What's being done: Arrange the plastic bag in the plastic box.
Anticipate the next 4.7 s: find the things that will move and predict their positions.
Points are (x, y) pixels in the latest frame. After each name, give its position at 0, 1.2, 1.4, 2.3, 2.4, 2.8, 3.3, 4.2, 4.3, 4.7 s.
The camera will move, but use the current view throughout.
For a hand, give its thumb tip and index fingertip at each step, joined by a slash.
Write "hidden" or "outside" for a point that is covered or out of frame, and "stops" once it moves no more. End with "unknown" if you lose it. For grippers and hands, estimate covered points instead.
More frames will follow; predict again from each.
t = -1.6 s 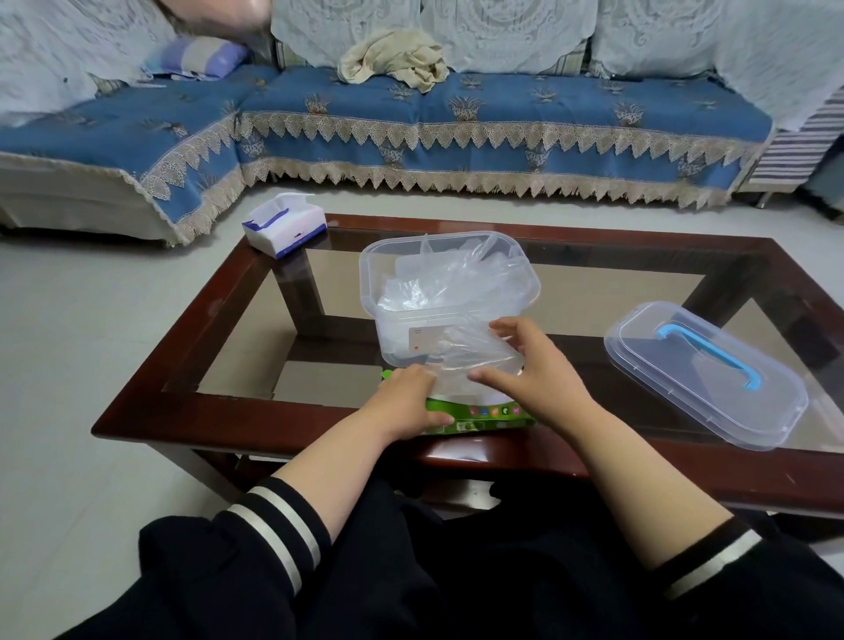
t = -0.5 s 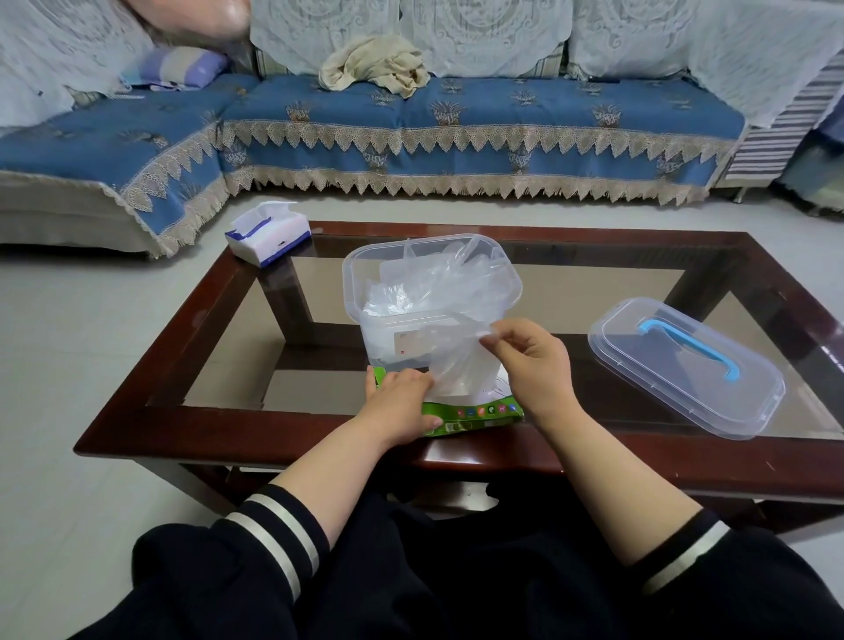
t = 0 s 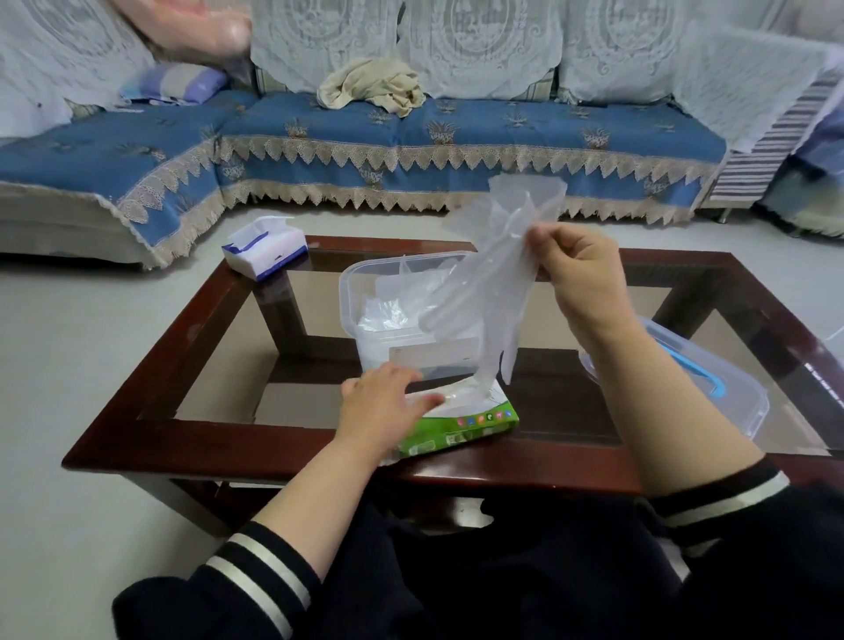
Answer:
clear plastic glove: (494, 271) (431, 240) (433, 288) (422, 256) (422, 256) hidden hidden hidden hidden hidden
clear plastic glove: hidden (363, 360) (366, 355) (404, 339) (424, 343) (426, 281) (420, 295) (423, 312) (424, 311) (423, 303)
left hand: (441, 383)/(421, 370) (329, 362)/(321, 344) (328, 363)/(321, 343) (374, 337)/(370, 296) (382, 331)/(382, 295) (409, 314)/(406, 296) (392, 290)/(399, 270) (384, 329)/(389, 318) (383, 318)/(395, 310) (429, 439)/(420, 396)
right hand: (528, 236)/(515, 238) (385, 274)/(374, 262) (394, 328)/(383, 305) (425, 309)/(415, 314) (441, 301)/(437, 301) (402, 227)/(402, 234) (407, 250)/(406, 251) (452, 332)/(443, 318) (455, 311)/(450, 306) (426, 414)/(424, 396)

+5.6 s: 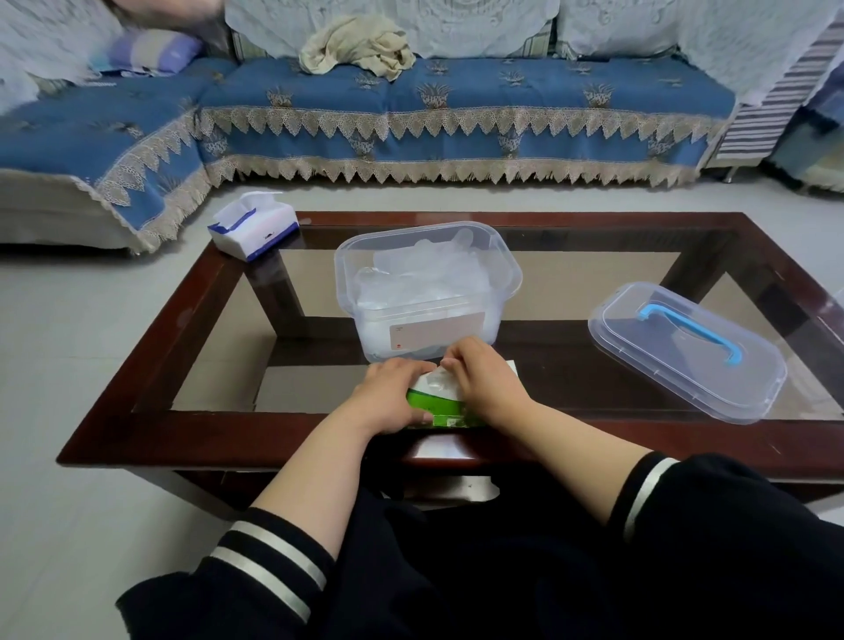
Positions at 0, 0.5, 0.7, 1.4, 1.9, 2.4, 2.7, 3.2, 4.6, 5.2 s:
green packaging box: (446, 400) (443, 401) (446, 406) (452, 402) (458, 401) (462, 400) (463, 398) (463, 398) (458, 394) (455, 392)
clear plastic glove: hidden hidden hidden (456, 345) (478, 71) (407, 274) (404, 276) (404, 276) hidden hidden
left hand: (433, 415)/(432, 361) (442, 410)/(435, 364) (444, 414)/(443, 371) (443, 412)/(441, 370) (444, 414)/(436, 360) (447, 411)/(438, 357) (448, 410)/(440, 358) (464, 395)/(454, 361) (447, 171)/(443, 169) (422, 259)/(415, 261)
right hand: (446, 362)/(449, 370) (436, 366)/(435, 369) (440, 367)/(438, 371) (469, 294)/(454, 305) outside/(501, 4) (382, 302)/(382, 311) (402, 267)/(396, 278) (465, 237)/(455, 233) (465, 412)/(471, 374) (467, 411)/(468, 361)

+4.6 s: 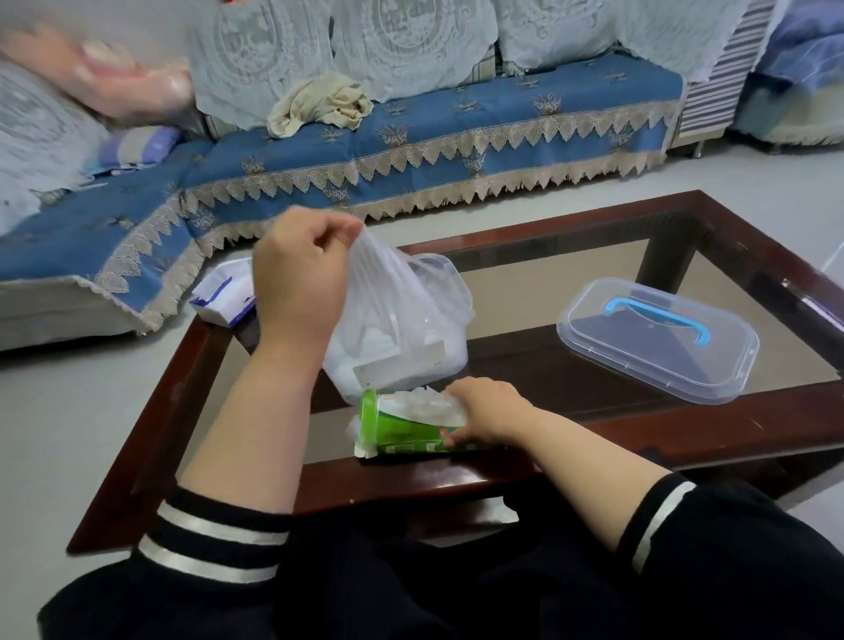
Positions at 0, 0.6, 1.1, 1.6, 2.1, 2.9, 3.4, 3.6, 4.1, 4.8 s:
clear plastic glove: (389, 303) (406, 302) (408, 308) (403, 306) (396, 307) (407, 310) (406, 306) (396, 300) (380, 304) (380, 304)
left hand: (354, 227)/(353, 225) (380, 299)/(375, 301) (384, 307)/(377, 310) (377, 333)/(378, 310) (352, 322)/(347, 331) (403, 335)/(412, 304) (380, 302)/(385, 292) (369, 269)/(377, 258) (334, 227)/(333, 224) (421, 435)/(411, 381)
right hand: (440, 440)/(444, 401) (443, 438)/(440, 388) (444, 437)/(440, 386) (416, 408)/(416, 386) (418, 401)/(428, 399) (414, 404)/(417, 397) (404, 416)/(409, 393) (407, 409)/(411, 397) (404, 403)/(411, 398) (410, 381)/(413, 391)

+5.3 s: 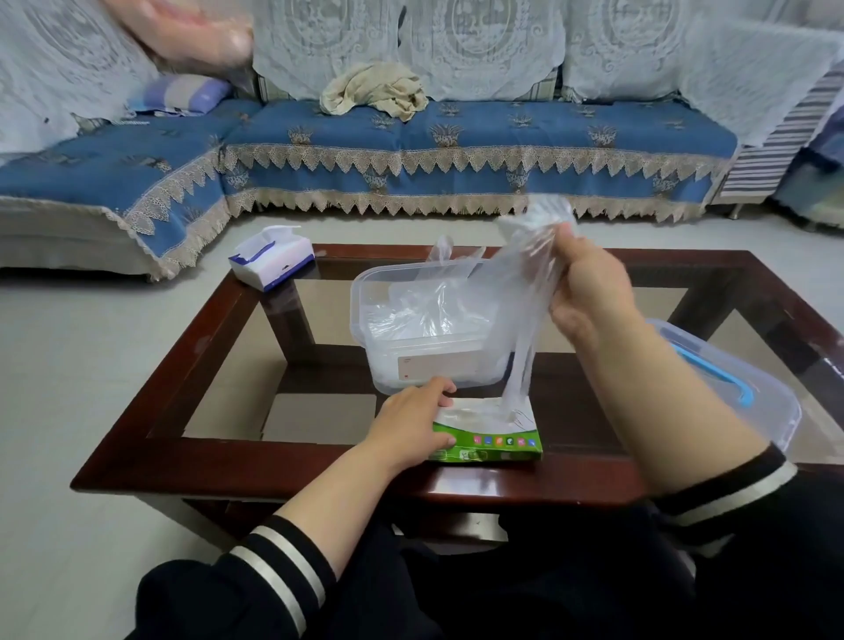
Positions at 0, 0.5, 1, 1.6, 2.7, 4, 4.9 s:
clear plastic glove: (521, 284) (466, 227) (433, 302) (433, 302) (433, 302) (433, 302) hidden
clear plastic glove: hidden hidden hidden hidden hidden (502, 202) (456, 287)
left hand: (454, 438)/(452, 386) (456, 428)/(456, 381) (453, 429)/(454, 391) (468, 414)/(468, 398) (462, 395)/(464, 398) (461, 135)/(454, 131) (389, 292)/(422, 281)
right hand: (558, 229)/(539, 234) (404, 249)/(388, 233) (446, 226)/(416, 251) (489, 250)/(477, 267) (462, 364)/(471, 363) (469, 438)/(474, 397) (471, 435)/(470, 388)

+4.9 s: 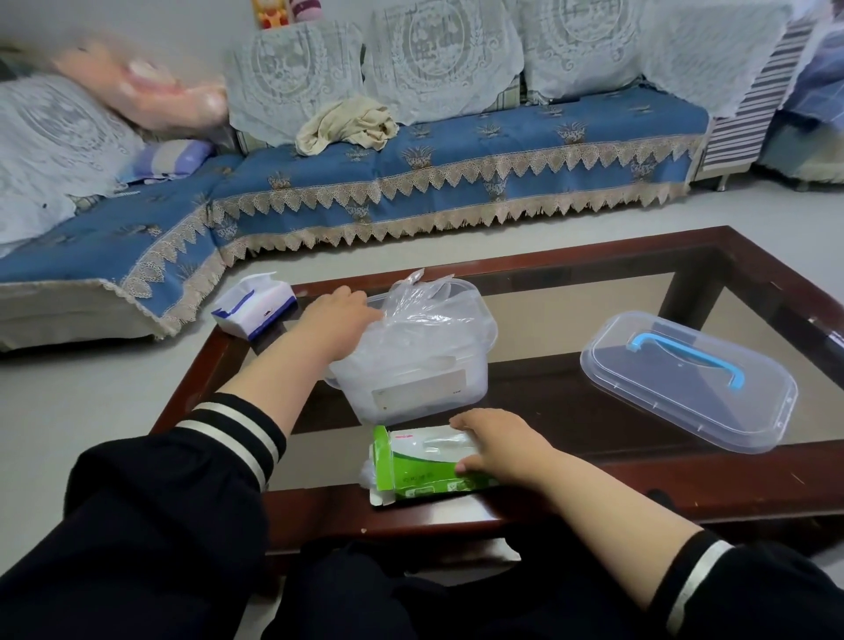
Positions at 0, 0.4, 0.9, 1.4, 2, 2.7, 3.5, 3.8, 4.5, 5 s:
clear plastic glove: hidden hidden hidden hidden hidden (426, 369) (379, 324) (354, 328) (389, 313) (394, 341)
left hand: (356, 329)/(388, 313) (341, 351)/(391, 324) (374, 417)/(391, 391) (440, 483)/(430, 417) (447, 477)/(439, 417) (450, 469)/(437, 420) (449, 468)/(435, 417) (449, 468)/(434, 414) (395, 346)/(399, 323) (380, 370)/(397, 340)
right hand: (453, 462)/(449, 412) (458, 456)/(439, 421) (426, 450)/(435, 420) (431, 435)/(432, 436) (429, 443)/(433, 438) (511, 292)/(493, 294) (385, 366)/(373, 354) (379, 308)/(379, 305) (395, 303)/(397, 306) (436, 354)/(439, 338)

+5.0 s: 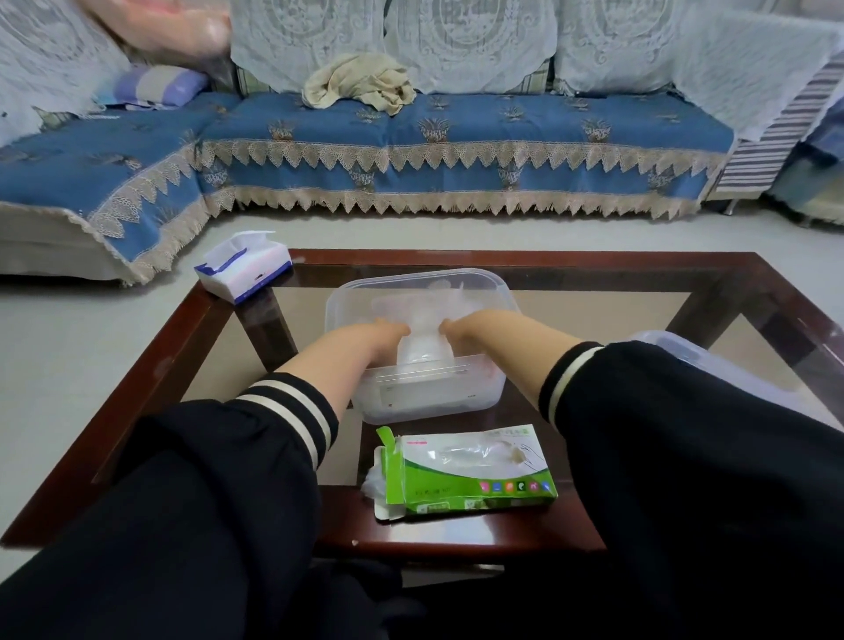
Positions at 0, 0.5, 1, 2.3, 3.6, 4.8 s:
green packaging box: (470, 468) (470, 468) (462, 480) (464, 475) (464, 475) (452, 475)
clear plastic glove: hidden hidden (458, 454) (443, 382) (414, 329) (412, 322)
left hand: (388, 360)/(407, 328) (374, 326)/(382, 332) (456, 500)/(451, 432) (407, 325)/(442, 334) (366, 353)/(378, 348) (452, 497)/(436, 432)
right hand: (453, 351)/(454, 333) (462, 315)/(462, 323) (446, 476)/(445, 447) (461, 396)/(462, 392) (437, 319)/(438, 311) (433, 469)/(432, 447)

